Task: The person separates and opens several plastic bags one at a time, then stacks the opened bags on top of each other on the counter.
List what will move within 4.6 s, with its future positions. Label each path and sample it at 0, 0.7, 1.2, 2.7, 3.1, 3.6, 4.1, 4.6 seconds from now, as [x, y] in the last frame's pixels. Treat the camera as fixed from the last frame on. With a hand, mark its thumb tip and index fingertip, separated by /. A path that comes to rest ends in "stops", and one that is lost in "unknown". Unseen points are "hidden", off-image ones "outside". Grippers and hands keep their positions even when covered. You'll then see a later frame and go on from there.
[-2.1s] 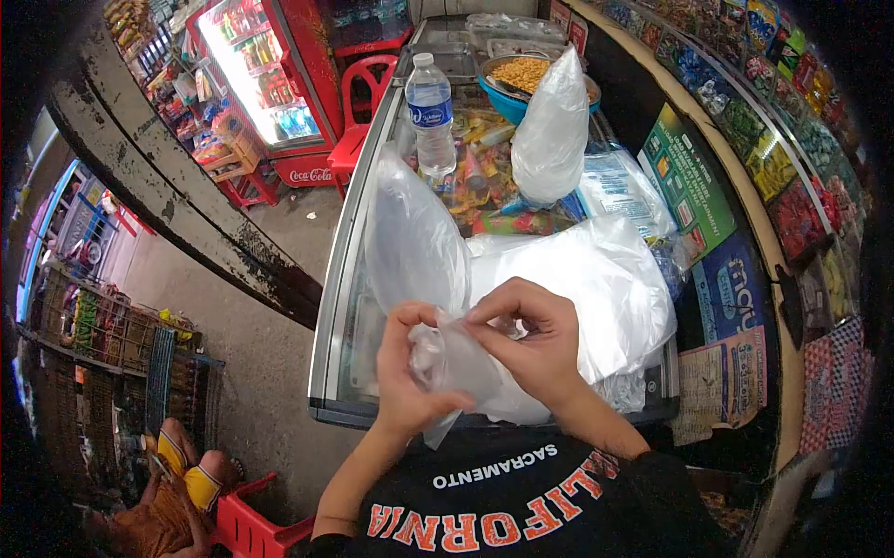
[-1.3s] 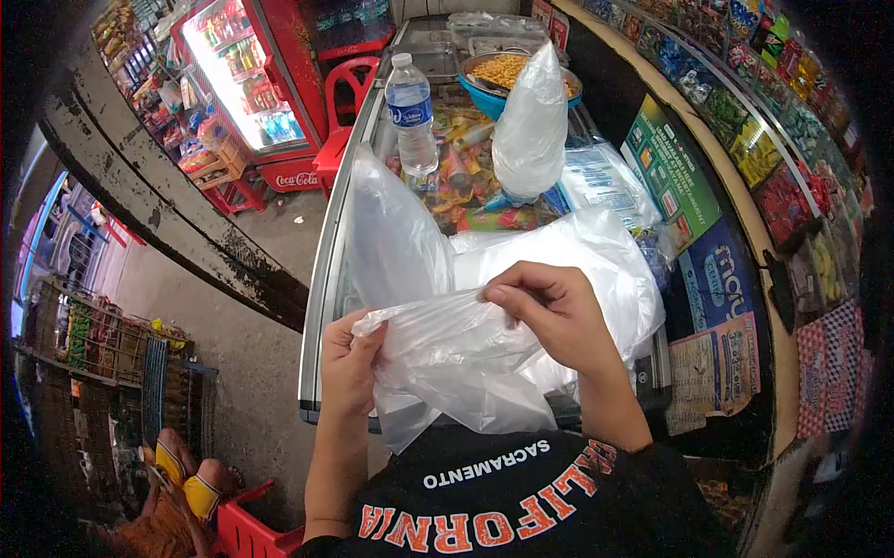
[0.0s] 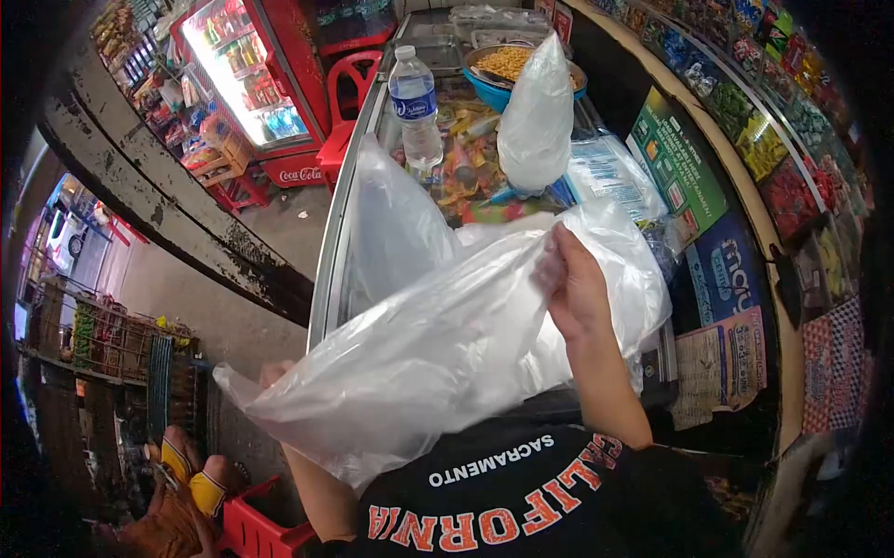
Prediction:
translucent plastic bag: [412, 360] [438, 398] [417, 357] [407, 238] [396, 225] [407, 224] stops
translucent plastic bag: hidden hidden hidden [368, 364] [368, 364] [368, 364] [382, 362] [465, 376]
left hand: [241, 368]/[279, 343] [427, 327]/[434, 305] [395, 314]/[412, 289] [348, 279]/[330, 261] [426, 241]/[366, 191] [398, 311]/[366, 285] [233, 341]/[240, 296] [450, 369]/[456, 305]
right hand: [562, 230]/[550, 228] [440, 308]/[449, 296] [453, 297]/[446, 293] [466, 235]/[487, 203] [394, 266]/[416, 180] [441, 312]/[459, 236] [442, 340]/[424, 311] [441, 340]/[449, 334]

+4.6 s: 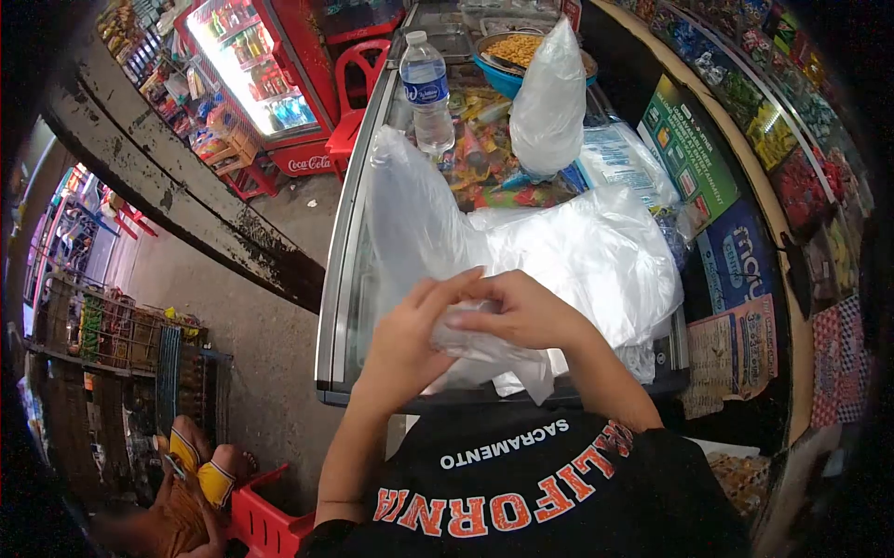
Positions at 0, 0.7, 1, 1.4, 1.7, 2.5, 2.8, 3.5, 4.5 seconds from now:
translucent plastic bag: [482, 356] [389, 245] [444, 240] [440, 311] [454, 313] [455, 340] [449, 307] [499, 290] [421, 228]
left hand: [467, 348]/[474, 281] [400, 276]/[426, 286] [437, 309]/[425, 274] [406, 293]/[404, 278] [382, 275]/[407, 274] [436, 288]/[445, 265] [385, 281]/[402, 258] [424, 348]/[432, 319] [369, 232]/[364, 215]
right hand: [458, 318]/[465, 313] [571, 246]/[583, 222] [530, 242]/[537, 167] [478, 287]/[479, 294] [507, 278]/[506, 271] [449, 284]/[445, 284] [495, 234]/[472, 253] [575, 169]/[578, 194] [469, 201]/[488, 158]

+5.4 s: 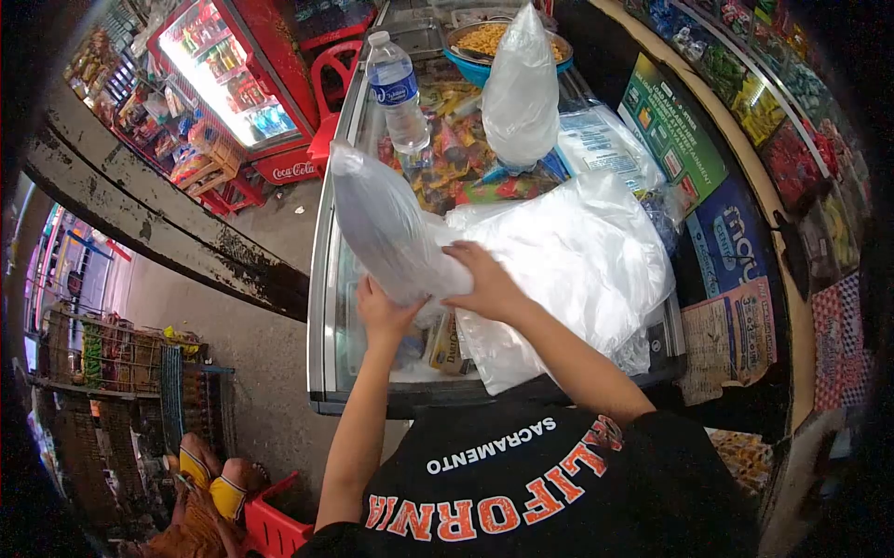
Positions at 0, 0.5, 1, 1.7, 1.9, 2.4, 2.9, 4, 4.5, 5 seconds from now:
translucent plastic bag: hidden [552, 290] [492, 261] [488, 250] [486, 261] [403, 351] [358, 399] [465, 374] [406, 454] [469, 478]
left hand: [421, 301]/[381, 269] [405, 320]/[386, 295] [492, 291]/[489, 271] [451, 284]/[471, 269] [432, 277]/[456, 262] [262, 306]/[281, 286] [313, 356]/[308, 316] [429, 348]/[421, 324] [369, 346]/[379, 325] [309, 360]/[376, 326]
right hand: [449, 300]/[452, 245] [577, 284]/[602, 255] [491, 327]/[498, 294] [490, 320]/[490, 278] [493, 309]/[497, 280] [579, 246]/[567, 237] [515, 343]/[542, 317] [525, 324]/[522, 332] [517, 369]/[527, 288] [486, 367]/[481, 360]

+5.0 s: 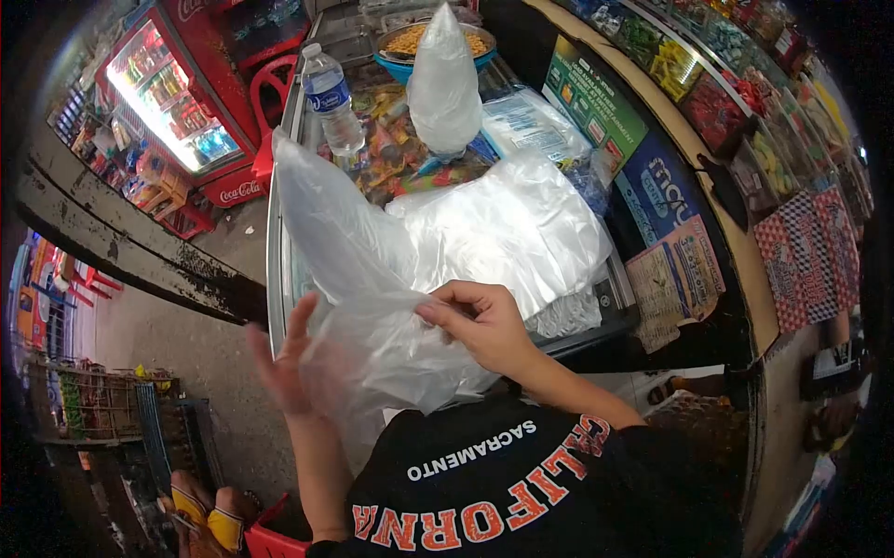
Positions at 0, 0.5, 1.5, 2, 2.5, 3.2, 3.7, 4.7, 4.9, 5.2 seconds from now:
translucent plastic bag: [391, 356] [385, 342] [253, 226] [332, 226] [284, 192] stops
translucent plastic bag: hidden hidden hidden [387, 311] [265, 349] [315, 336] [302, 310] [363, 332] [352, 312] [383, 294]
left hand: [269, 327]/[324, 293] [355, 300]/[365, 291] [200, 276]/[215, 251] [301, 292]/[314, 281] [186, 348]/[193, 344] [292, 327]/[263, 300] [244, 311]/[248, 317] [314, 281]/[316, 245] [259, 275]/[290, 265] [325, 359]/[338, 341]
right hand: [423, 314]/[420, 311] [424, 278]/[409, 288] [369, 92]/[331, 101] [391, 230]/[381, 227] [388, 164]/[400, 135] [295, 308]/[296, 283] [336, 245]/[336, 238] [330, 268]/[322, 279] [342, 244]/[331, 266] [440, 147]/[455, 181]

